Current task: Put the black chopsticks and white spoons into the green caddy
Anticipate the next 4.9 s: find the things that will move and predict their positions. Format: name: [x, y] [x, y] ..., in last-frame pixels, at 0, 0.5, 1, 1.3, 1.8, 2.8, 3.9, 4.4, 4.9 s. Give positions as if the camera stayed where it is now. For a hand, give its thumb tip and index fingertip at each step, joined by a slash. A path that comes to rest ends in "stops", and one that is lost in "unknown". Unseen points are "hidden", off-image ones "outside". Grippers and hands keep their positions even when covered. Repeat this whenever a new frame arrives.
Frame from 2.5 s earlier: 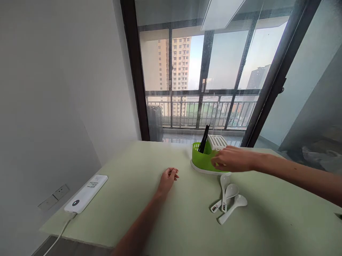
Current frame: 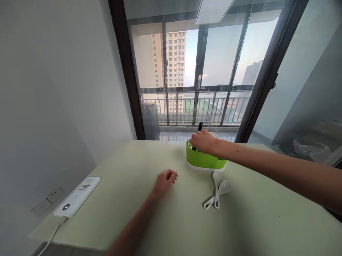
white plastic spoon: [217, 188] [217, 188] [217, 188] [217, 188] [217, 188] [216, 186] [185, 134] [192, 139] [195, 143]
left hand: [177, 173]/[177, 178] [177, 173]/[178, 179] [178, 173]/[178, 180] [178, 174]/[178, 180] [179, 175]/[179, 181] [216, 173]/[212, 175] [176, 130]/[171, 132] [189, 138]/[188, 138] [190, 142]/[190, 141]

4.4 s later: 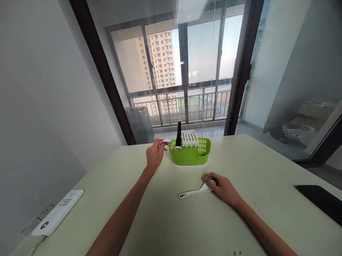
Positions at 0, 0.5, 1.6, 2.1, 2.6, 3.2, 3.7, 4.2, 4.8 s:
white plastic spoon: [168, 142] [173, 146] stops
white plastic spoon: [198, 191] [198, 191] [198, 191] [210, 182] [192, 171] [163, 135] [168, 143] [209, 137] [209, 137]
left hand: [165, 142]/[165, 142] [169, 145]/[170, 144] [195, 176]/[194, 171] [213, 188]/[211, 180] [197, 162]/[196, 151] [161, 130]/[157, 126] [169, 141]/[167, 139] [156, 147]/[159, 152] [147, 171]/[150, 176]
right hand: [206, 179]/[205, 181] [206, 178]/[206, 182] [219, 168]/[216, 173] [218, 168]/[216, 173] [215, 170]/[214, 175] [212, 172]/[212, 177] [211, 172]/[212, 178] [211, 170]/[211, 169] [202, 162]/[202, 155]

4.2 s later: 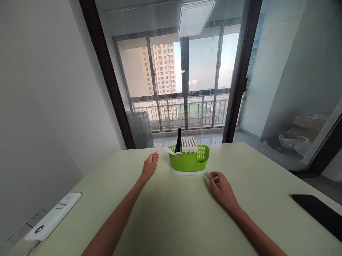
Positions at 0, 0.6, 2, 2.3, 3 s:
green utensil caddy: [189, 159] [190, 160] [223, 153] stops
left hand: [157, 152]/[159, 157] [147, 176]/[150, 181] [149, 180]/[151, 185] stops
right hand: [210, 177]/[210, 176] [201, 168]/[202, 161] [235, 159]/[238, 152] unknown

